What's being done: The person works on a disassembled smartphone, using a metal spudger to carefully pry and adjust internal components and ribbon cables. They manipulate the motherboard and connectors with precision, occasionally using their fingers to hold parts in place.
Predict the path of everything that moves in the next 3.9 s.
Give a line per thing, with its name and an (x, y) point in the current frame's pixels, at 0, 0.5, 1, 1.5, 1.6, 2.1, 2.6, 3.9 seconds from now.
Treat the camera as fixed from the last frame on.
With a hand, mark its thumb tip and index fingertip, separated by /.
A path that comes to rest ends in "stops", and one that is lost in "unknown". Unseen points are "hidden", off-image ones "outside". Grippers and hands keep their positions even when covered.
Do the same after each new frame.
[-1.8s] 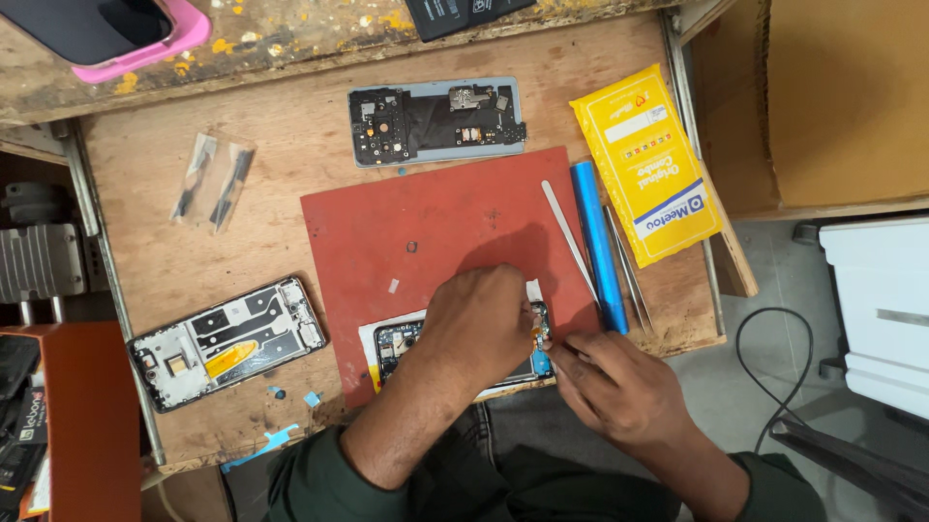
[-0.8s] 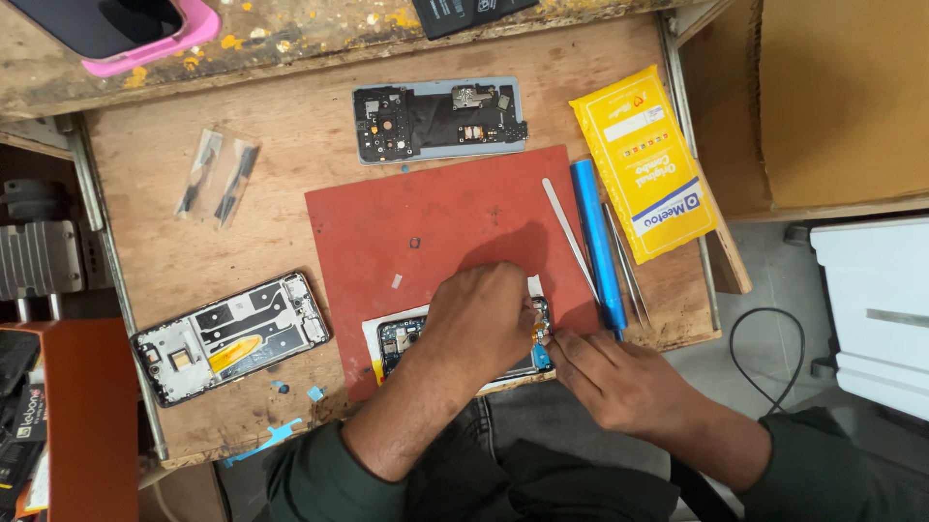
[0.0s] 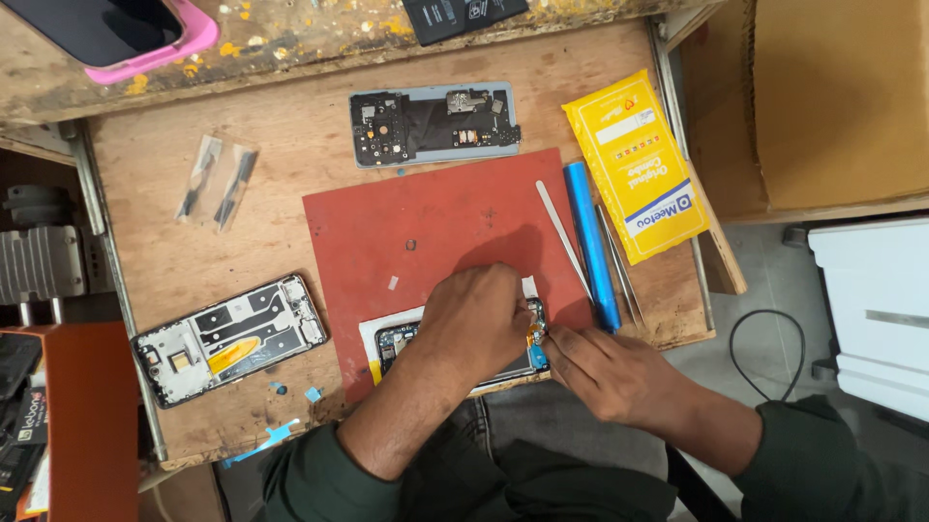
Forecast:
open smartphone with orange ribbon cables: (463, 351) (468, 349) (467, 340) (456, 348) (456, 350) (459, 345) (533, 470) (526, 482)
left hand: (520, 314)/(505, 314) (520, 313)/(511, 313) (498, 313)/(489, 306) (498, 296)/(489, 292) (495, 297)/(485, 294) (486, 297)/(485, 294) (497, 406)/(492, 406) (497, 441)/(492, 443)
right hand: (555, 359)/(550, 338) (545, 382)/(563, 334) (542, 360)/(556, 320) (524, 326)/(532, 295) (525, 342)/(539, 309) (525, 349)/(537, 306) (562, 402)/(541, 371) (541, 432)/(530, 393)

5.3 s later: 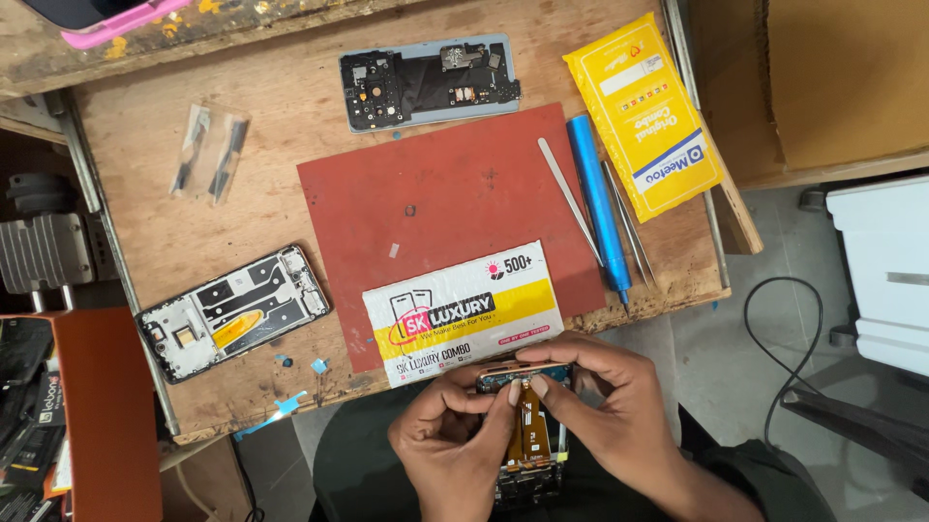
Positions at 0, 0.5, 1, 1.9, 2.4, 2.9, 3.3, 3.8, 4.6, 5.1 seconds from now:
left hand: (509, 390)/(495, 404) (521, 396)/(505, 408) (523, 395)/(507, 408) (522, 392)/(499, 410) (522, 390)/(499, 410) (520, 393)/(499, 410) (524, 394)/(503, 406) (530, 397)/(513, 403) (522, 391)/(513, 392) (526, 390)/(509, 394)
right hand: (540, 387)/(529, 355) (555, 400)/(537, 367) (569, 417)/(544, 371) (565, 380)/(551, 344) (552, 383)/(539, 350) stops

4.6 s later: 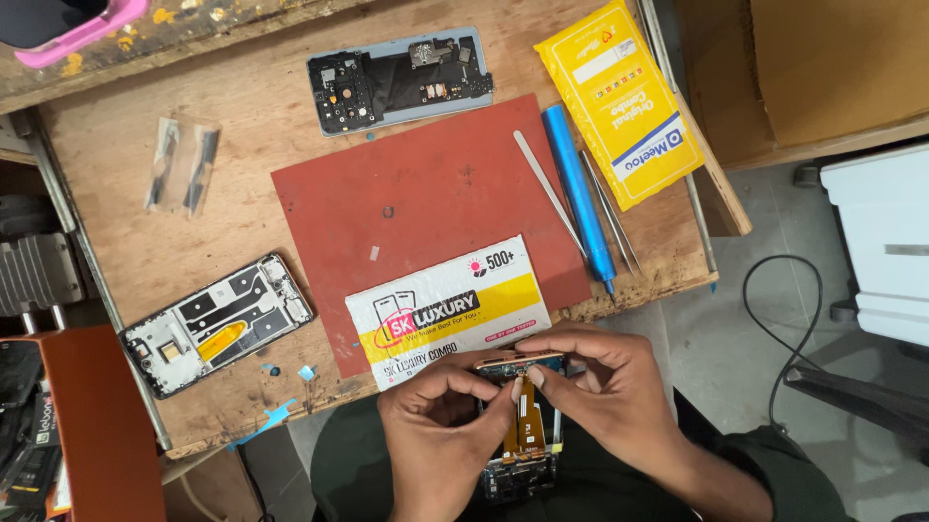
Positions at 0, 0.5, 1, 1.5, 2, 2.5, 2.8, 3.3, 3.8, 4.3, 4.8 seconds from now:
right hand: (537, 376)/(524, 345) (536, 375)/(526, 349) (539, 375)/(526, 347) (541, 375)/(529, 349) (543, 379)/(528, 348) (540, 381)/(531, 356) (541, 383)/(532, 359) (543, 384)/(533, 357) (536, 387)/(535, 361) (534, 383)/(535, 364) (539, 382)/(540, 358)

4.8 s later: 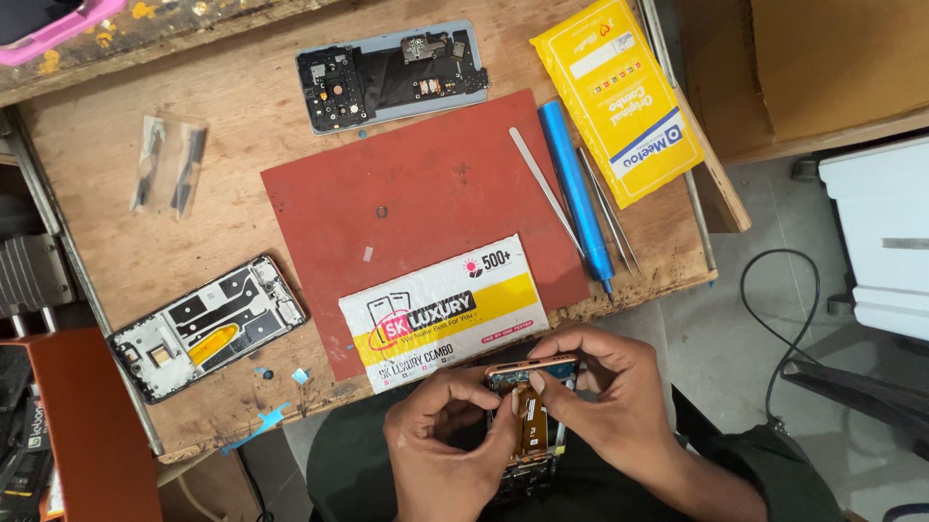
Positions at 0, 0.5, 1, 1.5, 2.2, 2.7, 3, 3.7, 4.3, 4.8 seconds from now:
left hand: (512, 401)/(495, 397) (515, 398)/(494, 399) (511, 395)/(488, 399) (511, 402)/(492, 374) (509, 410)/(501, 398) (511, 404)/(502, 397) (512, 408)/(502, 396) (513, 409)/(502, 397) (515, 407)/(504, 391) (512, 400)/(501, 386)

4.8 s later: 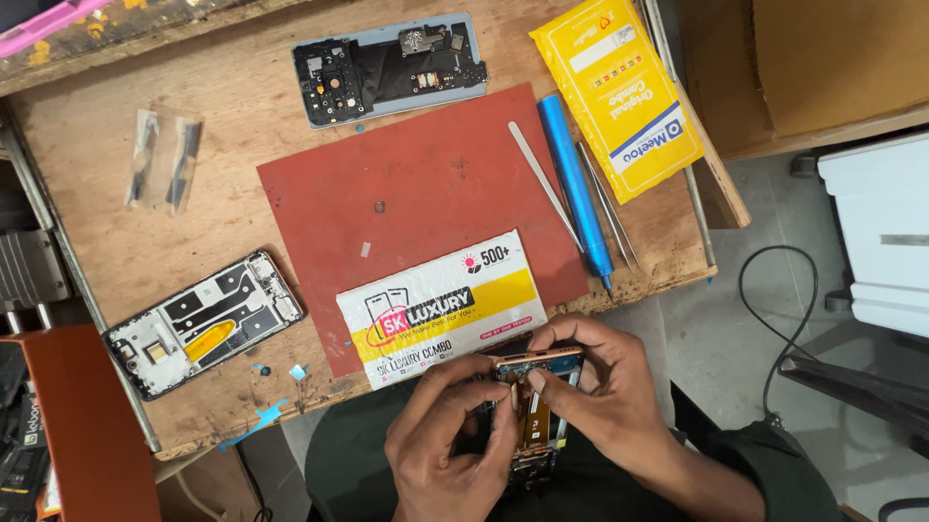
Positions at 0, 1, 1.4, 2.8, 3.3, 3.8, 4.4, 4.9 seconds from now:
open smartphone with orange ribbon cables: (530, 422) (527, 423) (530, 424) (530, 417) (473, 360) (438, 315) (429, 321) (429, 321)
thin black antenna cable: hidden hidden hidden hidden hidden hidden (437, 280) (437, 256)
left hand: (511, 398)/(500, 384) (509, 391)/(493, 386) (511, 389)/(496, 392) (511, 402)/(507, 390) (484, 326)/(493, 313) (455, 298)/(482, 268) (482, 325)/(469, 295) (463, 329)/(488, 263)
right hand: (532, 377)/(535, 351) (535, 379)/(533, 353) (535, 382)/(534, 359) (534, 379)/(533, 356) (549, 312)/(543, 289) (526, 291)/(519, 270) (516, 286)/(513, 269) (518, 288)/(512, 265)

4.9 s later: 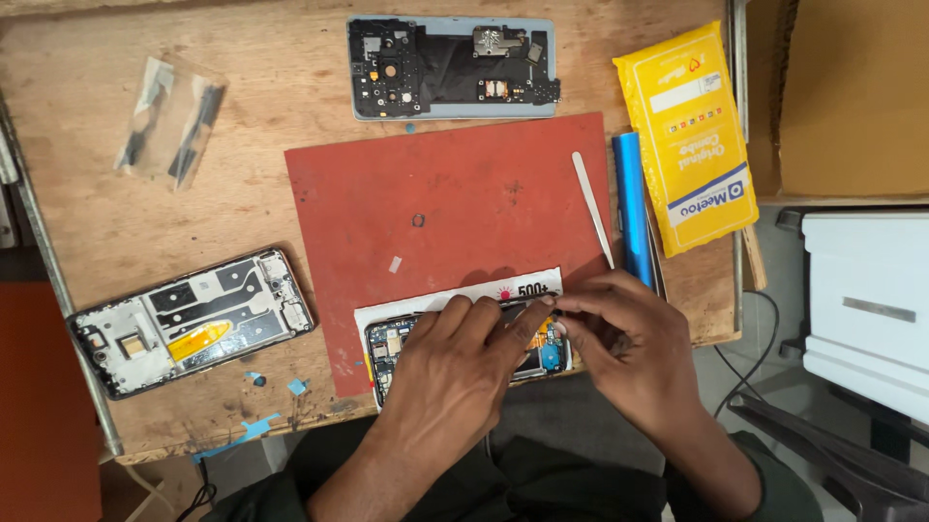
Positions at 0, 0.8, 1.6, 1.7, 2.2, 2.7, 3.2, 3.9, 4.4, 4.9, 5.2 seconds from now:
thin black antenna cable: (477, 273) (486, 231) (592, 238) (594, 239) (551, 252) (505, 265) (466, 283) (478, 254) (466, 266) (480, 302) hidden
left hand: (500, 361)/(544, 297) (528, 358)/(523, 298) (509, 352)/(558, 302) (509, 352)/(549, 306) (518, 360)/(536, 312) (514, 366)/(537, 320) (515, 360)/(526, 323) (515, 367)/(530, 321) (507, 356)/(527, 321) (511, 361)/(536, 309) (506, 360)/(535, 308)
right hand: (560, 323)/(559, 298) (553, 300)/(551, 286) (584, 312)/(588, 308) (585, 311)/(590, 307) (557, 303)/(557, 292) (550, 303)/(543, 292) (561, 301)/(549, 283) (571, 309)/(557, 292) (571, 328)/(551, 294) (560, 314)/(565, 319) (555, 309)/(567, 317)

